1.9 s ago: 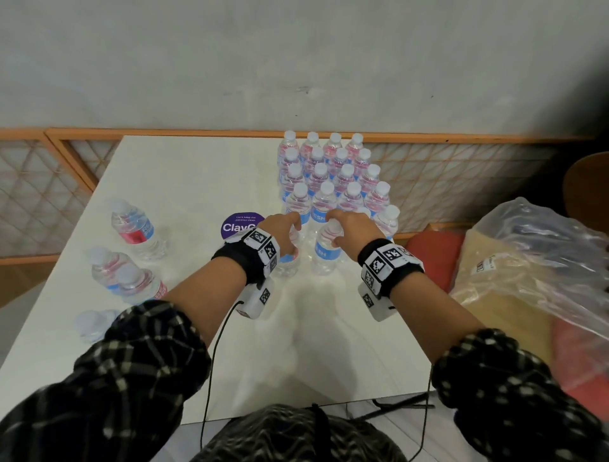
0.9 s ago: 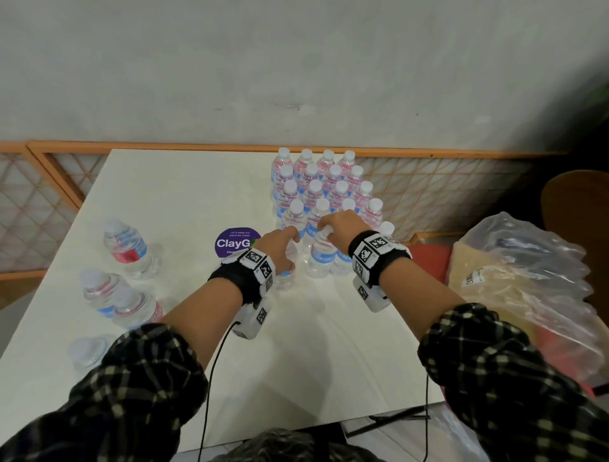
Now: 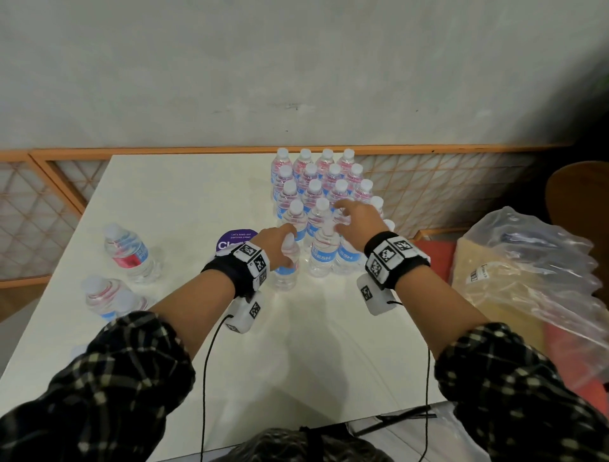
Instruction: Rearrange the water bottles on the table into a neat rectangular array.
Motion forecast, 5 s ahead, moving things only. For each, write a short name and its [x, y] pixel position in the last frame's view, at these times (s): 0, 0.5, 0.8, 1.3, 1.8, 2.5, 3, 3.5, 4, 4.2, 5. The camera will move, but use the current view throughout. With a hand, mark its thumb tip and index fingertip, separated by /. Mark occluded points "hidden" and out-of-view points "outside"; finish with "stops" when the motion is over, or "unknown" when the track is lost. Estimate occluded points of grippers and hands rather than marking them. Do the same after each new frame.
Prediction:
small clear water bottle: [285, 262] [295, 255] [301, 255] [299, 252] stops
small clear water bottle: [130, 254] [130, 254] [130, 254] [130, 254] [130, 254] [130, 254] [213, 274] [290, 291] [360, 308] stops
small clear water bottle: [129, 305] [129, 305] [129, 305] [129, 305] [129, 305] [129, 305] [129, 305] [129, 305] [199, 307] [223, 308] [303, 311]
left hand: [293, 266]/[292, 235] [298, 238]/[302, 228] [305, 240]/[302, 230] [305, 239]/[299, 226] [359, 241]/[369, 220] [293, 190]/[289, 170] [147, 248]/[141, 251] [293, 278]/[288, 271] [229, 273]/[223, 257] [174, 292]/[153, 275] [320, 303]/[312, 294]
right hand: [338, 225]/[335, 205] [333, 235]/[324, 217] [334, 233]/[326, 217] [335, 231]/[328, 214] [382, 246]/[381, 219] [383, 244]/[381, 217] [379, 234]/[389, 201] [326, 325]/[332, 282] [344, 323]/[361, 299] stops

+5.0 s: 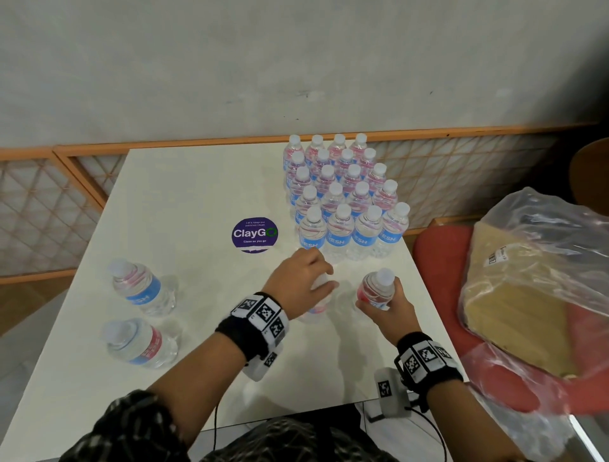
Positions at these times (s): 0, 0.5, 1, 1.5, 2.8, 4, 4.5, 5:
small clear water bottle: [375, 291] [373, 289] [372, 289] [374, 286] [392, 264] [393, 258] [400, 256] [402, 255]
small clear water bottle: [143, 289] [143, 289] [155, 280] [297, 269] hidden [302, 287] [309, 278] [321, 267]
small clear water bottle: [319, 293] [320, 295] [320, 295] [320, 295] [353, 262] stops
small clear water bottle: [141, 344] [141, 344] [150, 323] [269, 305] [334, 299] stops
left hand: [335, 284]/[327, 276] [151, 285]/[125, 272] [159, 259]/[136, 261] [311, 257]/[295, 249] [358, 252]/[360, 236] [303, 312]/[292, 280] [324, 294]/[309, 263] [338, 273]/[331, 241]
right hand: [359, 303]/[376, 283] [357, 300]/[373, 279] [356, 300]/[374, 279] [358, 297]/[377, 277] [383, 282]/[401, 256] [387, 276]/[403, 246] [389, 267]/[409, 238] [384, 259]/[405, 241]

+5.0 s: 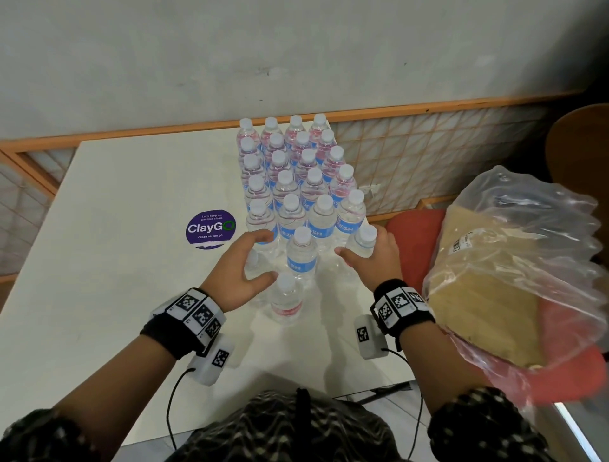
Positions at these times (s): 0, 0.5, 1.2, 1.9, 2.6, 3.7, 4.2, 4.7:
small clear water bottle: [257, 267] [259, 274] [262, 273] [270, 274] [270, 274] hidden hidden hidden
small clear water bottle: [302, 253] [302, 253] [302, 253] [302, 253] [301, 256] [322, 251] stops
left hand: [277, 272]/[273, 237] [270, 268]/[271, 257] [272, 256]/[275, 253] [308, 243]/[304, 219] [308, 246]/[309, 224] [332, 239]/[324, 218] stops
right hand: [336, 252]/[361, 231] [345, 254]/[366, 230] [340, 256]/[361, 231] [345, 260]/[356, 231] [346, 269]/[363, 252] [340, 268]/[358, 248] [349, 267]/[362, 248] [347, 266]/[362, 246]

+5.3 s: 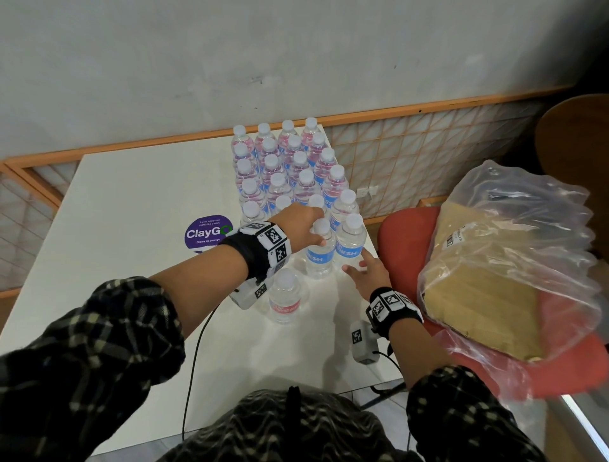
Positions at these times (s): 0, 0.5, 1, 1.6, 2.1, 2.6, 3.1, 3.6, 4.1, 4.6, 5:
small clear water bottle: hidden hidden [259, 263] [247, 269] [250, 269] [254, 266] [259, 261] [255, 261] [256, 259] [256, 257] [263, 270]
small clear water bottle: [285, 296] [285, 296] [285, 296] [292, 280] [286, 275] [290, 260] [292, 255] [284, 255] [290, 254] stops
left hand: [325, 241]/[319, 223] [327, 243]/[321, 220] [259, 240]/[266, 228] [247, 280]/[250, 248] [250, 285]/[246, 249] [254, 280]/[248, 256] [260, 273]/[252, 258] [245, 250]/[255, 218] [258, 248]/[267, 229] [261, 251]/[267, 224] [298, 235]/[304, 210]
right hand: [343, 264]/[356, 246] [343, 267]/[359, 246] [310, 319]/[316, 290] [270, 300]/[304, 271] [276, 296]/[300, 283] [279, 282]/[305, 274] [288, 275]/[308, 274] [294, 246]/[302, 232] [297, 241]/[290, 220] [303, 236]/[302, 206] [357, 238]/[368, 210]

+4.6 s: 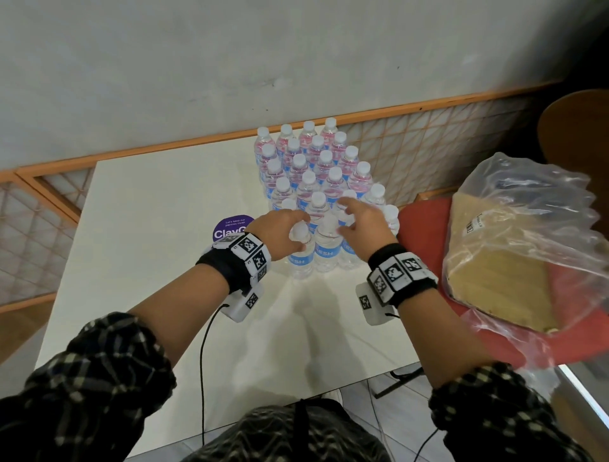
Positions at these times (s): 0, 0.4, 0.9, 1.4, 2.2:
small clear water bottle: [389, 221] [384, 232] [384, 230] [384, 241] [389, 221]
small clear water bottle: [301, 251] [308, 262] [308, 259] [308, 256] [302, 251]
left hand: [304, 245]/[306, 219] [341, 227]/[343, 204] [357, 226]/[364, 210] [330, 221]/[323, 191] [305, 236]/[301, 219]
right hand: [343, 228]/[339, 201] [390, 228]/[398, 202] [382, 232]/[386, 210] [372, 215]/[378, 188] [330, 227]/[321, 210]

